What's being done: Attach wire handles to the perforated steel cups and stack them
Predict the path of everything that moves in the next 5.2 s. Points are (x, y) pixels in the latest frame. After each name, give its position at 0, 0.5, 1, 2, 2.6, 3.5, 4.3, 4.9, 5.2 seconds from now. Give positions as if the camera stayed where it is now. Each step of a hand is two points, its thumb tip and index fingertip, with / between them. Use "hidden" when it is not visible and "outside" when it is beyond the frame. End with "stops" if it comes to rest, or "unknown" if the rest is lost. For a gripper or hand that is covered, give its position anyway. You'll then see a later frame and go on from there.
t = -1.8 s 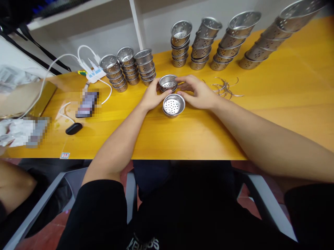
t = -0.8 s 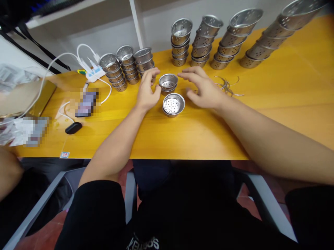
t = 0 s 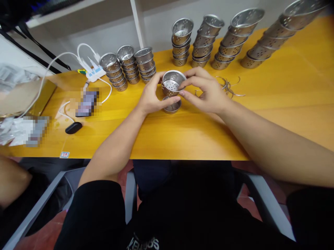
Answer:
perforated steel cup: (173, 83) (175, 85) (171, 84) (159, 72) (169, 74) (170, 77) (174, 72) stops
perforated steel cup: (172, 107) (172, 107) (172, 107) (172, 107) (172, 107) (172, 107) (171, 104) (172, 84) (176, 86)
left hand: (178, 98)/(172, 75) (180, 102)/(180, 74) (178, 98)/(177, 74) (162, 84)/(155, 69) (168, 85)/(164, 69) (169, 86)/(166, 74) (156, 78)/(161, 83) (178, 104)/(173, 75) (180, 103)/(176, 78)
right hand: (178, 96)/(173, 91) (176, 100)/(169, 84) (175, 102)/(170, 85) (184, 94)/(194, 90) (175, 95)/(171, 73) (177, 90)/(171, 75) (177, 114)/(175, 108) (176, 99)/(168, 95) (174, 109)/(170, 97)

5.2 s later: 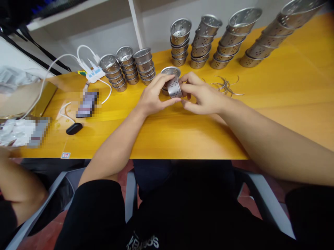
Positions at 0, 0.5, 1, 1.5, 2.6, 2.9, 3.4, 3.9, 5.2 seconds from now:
perforated steel cup: (170, 85) (170, 85) (170, 85) (170, 85) (170, 85) (170, 85) (170, 85) (168, 88) (160, 72)
perforated steel cup: (171, 71) (171, 71) (171, 71) (171, 71) (171, 71) (171, 71) (171, 71) (170, 82) (160, 66)
perforated steel cup: (174, 87) (171, 89) (172, 90) (172, 90) (157, 70) (158, 68) (165, 72) (167, 73) (159, 56)
left hand: (178, 103)/(175, 78) (174, 102)/(175, 80) (177, 104)/(177, 82) (179, 104)/(176, 82) (163, 81)/(149, 59) (162, 78)/(150, 58) (165, 83)/(157, 64) (167, 82)/(161, 66) (158, 92)/(155, 84)
right hand: (173, 109)/(169, 97) (177, 105)/(177, 99) (178, 99)/(180, 96) (179, 102)/(182, 96) (180, 93)/(182, 77) (174, 101)/(169, 76) (173, 100)/(170, 74) (173, 98)/(171, 71) (173, 103)/(169, 90)

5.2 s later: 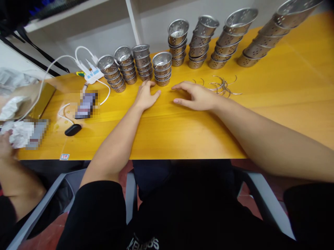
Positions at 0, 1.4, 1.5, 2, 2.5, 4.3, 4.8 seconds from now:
perforated steel cup: (178, 31) (176, 32) (177, 31) (175, 31) (178, 34) (223, 31) (211, 26)
perforated steel cup: (177, 44) (177, 44) (177, 44) (174, 45) (175, 48) (218, 46) (220, 44)
left hand: (157, 93)/(154, 84) (158, 95)/(159, 89) (158, 95)/(159, 89) (159, 97)/(160, 90) (158, 97)/(159, 91) (159, 98)/(160, 91) (159, 95)/(160, 88)
right hand: (172, 103)/(168, 90) (178, 59)/(179, 36) (182, 56)/(184, 35) (181, 53)/(183, 38) (179, 53)/(182, 44) (223, 44)/(228, 48) (208, 52)/(208, 49)

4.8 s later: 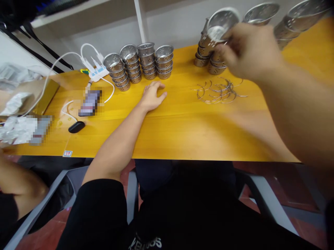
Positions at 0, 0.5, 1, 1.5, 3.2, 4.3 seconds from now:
perforated steel cup: (222, 26) (171, 87) (175, 91) (176, 94) (169, 87) (174, 90)
perforated steel cup: (228, 45) (232, 42) (232, 42) (232, 42) (232, 42) (190, 63)
left hand: (163, 94)/(164, 87) (177, 98)/(175, 76) (175, 103)/(177, 83) (173, 107)/(175, 90) (167, 97)/(161, 79) (177, 93)/(168, 67)
right hand: (216, 53)/(216, 50) (168, 102)/(172, 100) (174, 96)/(176, 90) (174, 104)/(170, 100) (191, 95)/(195, 94) (193, 72)/(186, 73)

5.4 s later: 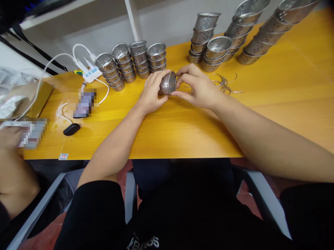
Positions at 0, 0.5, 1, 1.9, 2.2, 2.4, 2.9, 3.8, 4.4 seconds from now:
perforated steel cup: (168, 83) (165, 82) (147, 71) (162, 81) (162, 81) (162, 81) (161, 82) hidden hidden
perforated steel cup: (218, 48) (218, 48) (218, 48) (218, 48) (218, 48) (218, 48) (219, 46) (169, 82) (164, 81)
left hand: (173, 97)/(172, 72) (173, 95)/(169, 72) (155, 81)/(147, 65) (164, 91)/(158, 78) (164, 91)/(158, 79) (165, 93)/(156, 76) (165, 94)/(155, 75) (174, 98)/(169, 70) (171, 90)/(168, 66)
right hand: (166, 97)/(165, 84) (165, 101)/(161, 83) (182, 91)/(186, 91) (170, 102)/(163, 83) (170, 102)/(163, 84) (180, 82)/(177, 67) (211, 50)/(214, 54) (171, 98)/(163, 77) (174, 90)/(167, 75)

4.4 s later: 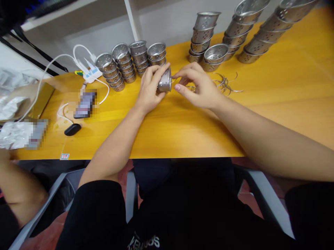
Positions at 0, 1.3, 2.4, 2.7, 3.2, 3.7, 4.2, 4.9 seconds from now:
perforated steel cup: (164, 81) (149, 72) (163, 75) (163, 75) (164, 74) (163, 75) (164, 75) hidden
perforated steel cup: (216, 54) (216, 54) (216, 54) (216, 54) (216, 54) (212, 53) (219, 44) (169, 80)
left hand: (172, 90)/(168, 66) (153, 81)/(144, 63) (164, 86)/(157, 72) (164, 86)/(158, 74) (163, 87)/(159, 74) (167, 90)/(157, 71) (164, 88)/(155, 69) (171, 93)/(166, 67)
right hand: (174, 89)/(167, 75) (181, 93)/(188, 89) (169, 97)/(163, 76) (169, 96)/(163, 76) (169, 97)/(164, 76) (195, 64)/(197, 54) (213, 52)/(213, 52) (168, 101)/(164, 79)

